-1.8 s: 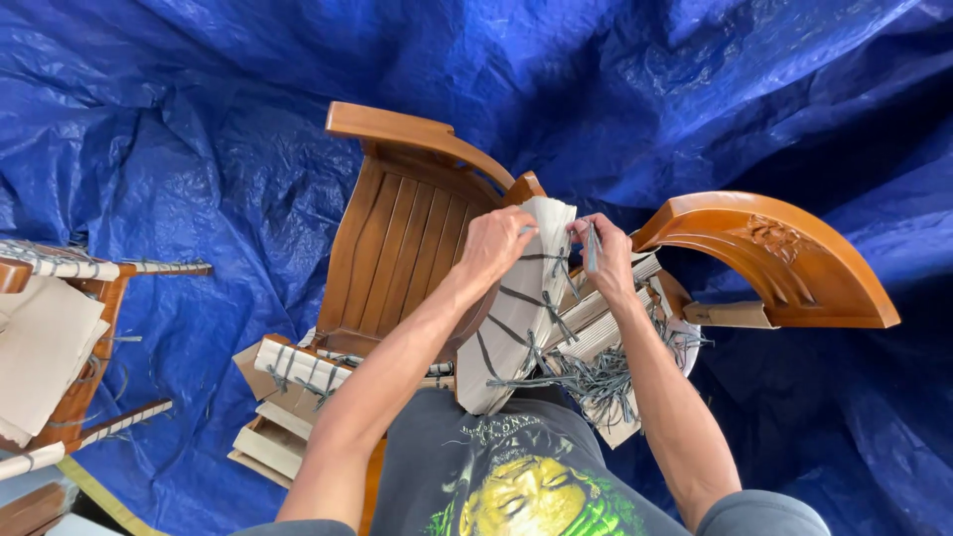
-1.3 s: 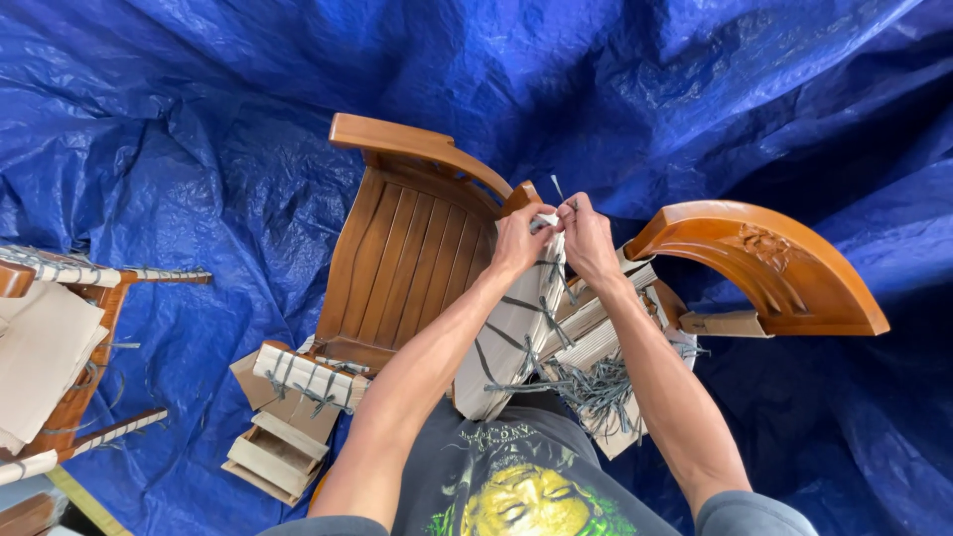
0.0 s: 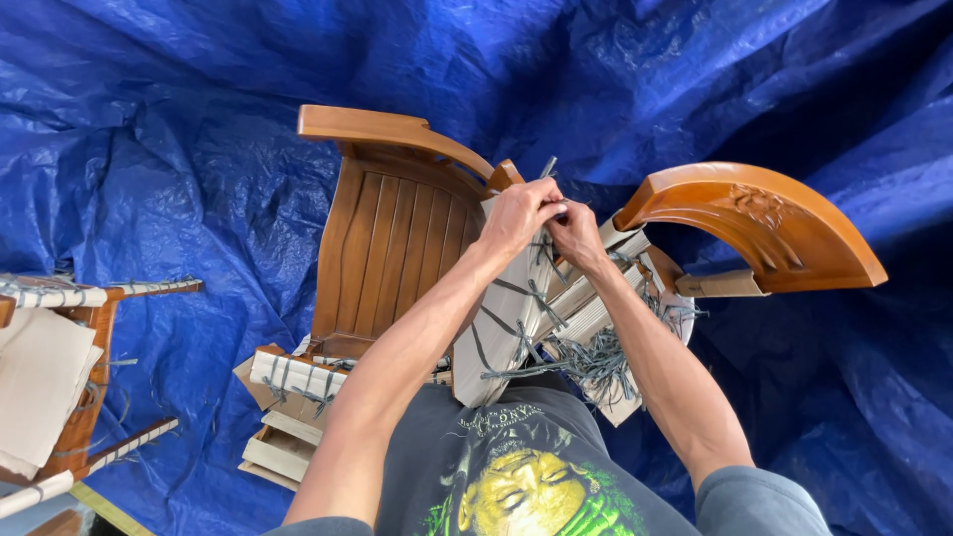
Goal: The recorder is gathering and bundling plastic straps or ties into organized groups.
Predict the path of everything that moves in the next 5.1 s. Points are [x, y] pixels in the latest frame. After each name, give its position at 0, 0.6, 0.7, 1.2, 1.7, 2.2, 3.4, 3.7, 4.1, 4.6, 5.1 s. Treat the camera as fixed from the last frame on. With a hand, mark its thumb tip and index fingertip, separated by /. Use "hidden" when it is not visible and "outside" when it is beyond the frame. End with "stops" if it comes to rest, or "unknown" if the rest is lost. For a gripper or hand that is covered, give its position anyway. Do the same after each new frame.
single grey plastic tie: [548, 186] [545, 198] [546, 201] [537, 208] [534, 210] [531, 212] [516, 190] [533, 179] [536, 186] [538, 191] [539, 194]
left hand: [564, 206]/[556, 201] [524, 196]/[537, 197] [525, 207]/[532, 209] [533, 192]/[530, 205] [520, 198]/[526, 206] [495, 183]/[503, 191] [507, 190]/[513, 195] [536, 174]/[534, 179] [532, 202]/[528, 188] [528, 209]/[528, 199] [525, 207]/[529, 191]
right hand: [549, 211]/[547, 208] [543, 203]/[536, 205] [542, 204]/[538, 205] [540, 218]/[538, 208] [551, 213]/[554, 212] [566, 220]/[565, 223] [528, 199]/[533, 200] [529, 200]/[527, 195] [535, 199]/[538, 207] [533, 197]/[539, 207] [539, 195]/[544, 202]

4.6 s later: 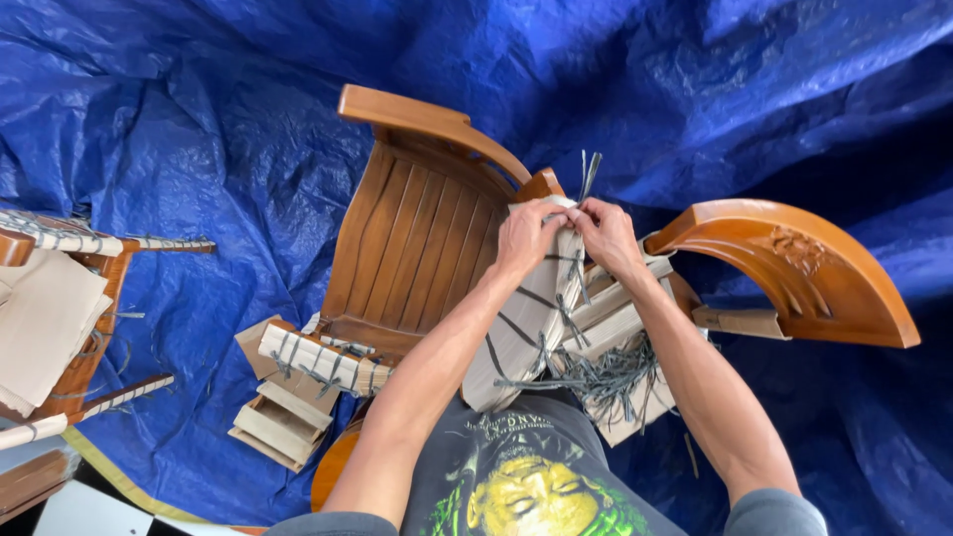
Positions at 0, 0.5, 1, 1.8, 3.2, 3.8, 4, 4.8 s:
wooden armchair partly wrapped in cardboard: [436, 261] [436, 261] [436, 261] [436, 261] [421, 259] stops
left hand: [565, 222]/[566, 212] [561, 220]/[568, 205] [569, 223]/[565, 213] [575, 238]/[563, 231] [326, 343]/[269, 349] [348, 346]/[306, 376] stops
right hand: [571, 211]/[574, 222] [576, 209]/[580, 217] [575, 212]/[577, 212] [577, 217]/[582, 232] [550, 239]/[583, 218] stops

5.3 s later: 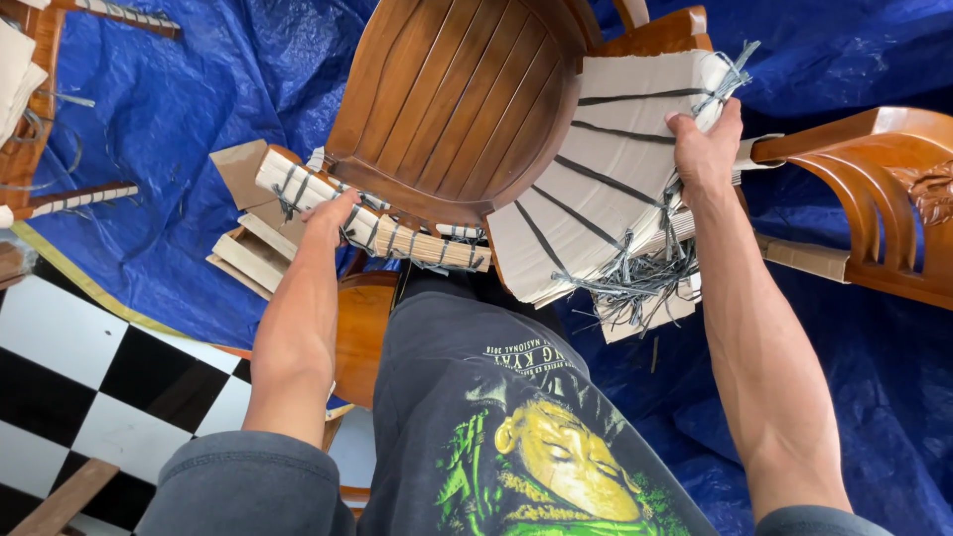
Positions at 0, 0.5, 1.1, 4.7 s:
wooden armchair partly wrapped in cardboard: [476, 116] [473, 112] [477, 101] [447, 59]
left hand: [358, 196]/[302, 222] [357, 198]/[301, 222] [325, 182]/[313, 202] unknown
right hand: [673, 116]/[702, 95] [672, 115]/[706, 91] [733, 35]/outside [493, 207]/[492, 211]

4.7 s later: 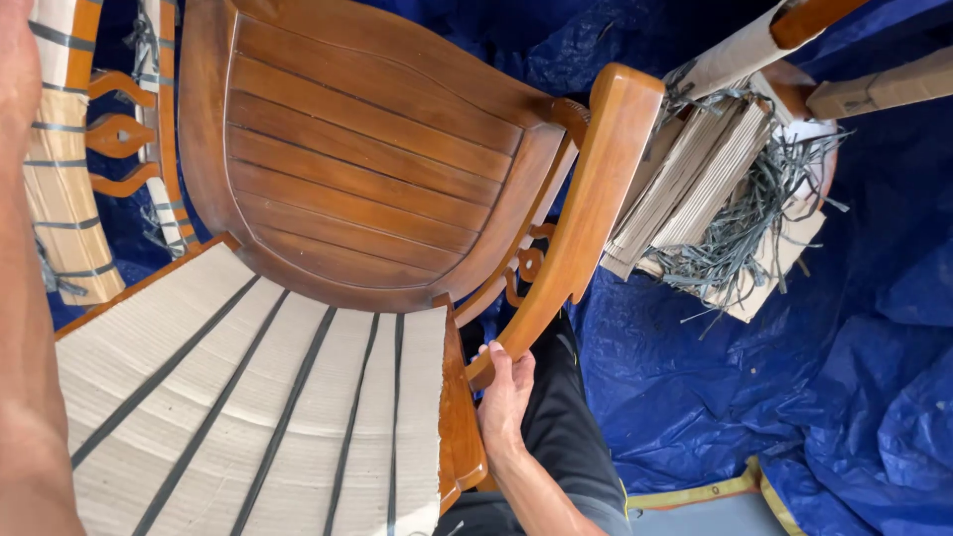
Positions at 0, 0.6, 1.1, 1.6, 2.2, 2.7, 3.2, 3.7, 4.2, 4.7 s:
wooden armchair partly wrapped in cardboard: [335, 246] [331, 214] [329, 226] [326, 249] [346, 269] stops
tangled pile of grey plastic straps: [740, 223] [740, 223] [740, 223] [740, 223] [740, 223] [740, 223] [740, 223] [737, 241] [751, 279] [748, 323]
right hand: [498, 348]/[502, 345] [474, 327]/[485, 319] [581, 237]/[593, 219] [577, 138]/[582, 150] [590, 242]/[591, 248] [584, 254]/[587, 256] [624, 302]/[630, 286] [769, 218]/[779, 227] [774, 182]/[768, 183] [797, 238]/[823, 240]

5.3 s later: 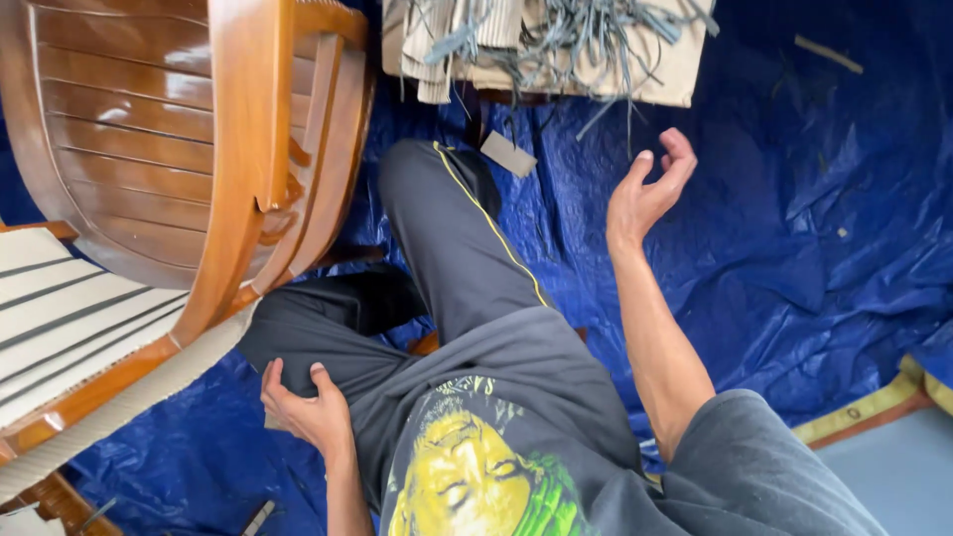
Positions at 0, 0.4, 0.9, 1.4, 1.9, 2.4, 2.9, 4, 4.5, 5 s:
tangled pile of grey plastic straps: [581, 33] [581, 33] [581, 33] outside outside outside [574, 0] [520, 0] stops
folded corrugated cardboard strip: [500, 21] [500, 21] [500, 21] [500, 21] outside outside outside outside stops
left hand: [318, 368]/[280, 362] [322, 380]/[278, 370] [369, 310]/[325, 291] [448, 118]/[414, 75] [488, 24]/outside [468, 7]/outside [469, 2]/outside [437, 172]/[419, 136] [420, 208]/[404, 178] [401, 232]/[385, 200]
right hand: [644, 155]/[661, 137] [543, 235]/[546, 230] [596, 70]/[618, 47] outside outside outside outside unknown

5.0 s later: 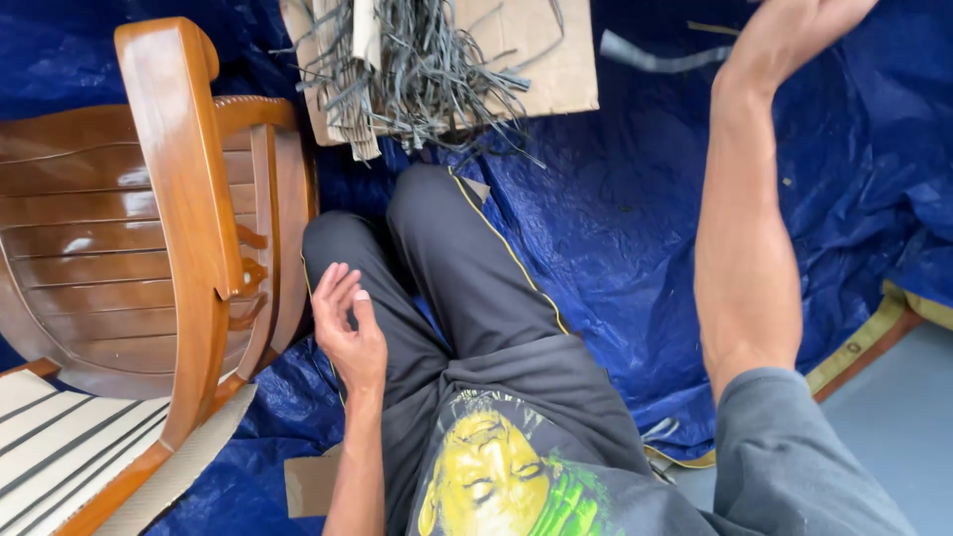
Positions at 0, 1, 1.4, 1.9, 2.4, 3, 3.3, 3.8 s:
small bunch of grey plastic straps: [677, 60] [679, 77] [651, 72] [624, 67] [523, 197] [434, 258] [418, 249] [501, 245]
left hand: [360, 294]/[337, 268] [536, 173]/[531, 153] [529, 158]/[520, 143] [526, 208]/[521, 197] [512, 171]/[531, 172] [390, 210]/[418, 225] [353, 199]/[385, 216] [483, 247]/[503, 269]
right hand: outside [677, 57]/[671, 59] [567, 59]/[588, 61] [617, 62]/[618, 59] [529, 225]/[533, 225] [473, 287]/[479, 291] [479, 277]/[482, 286] [512, 229]/[498, 230]

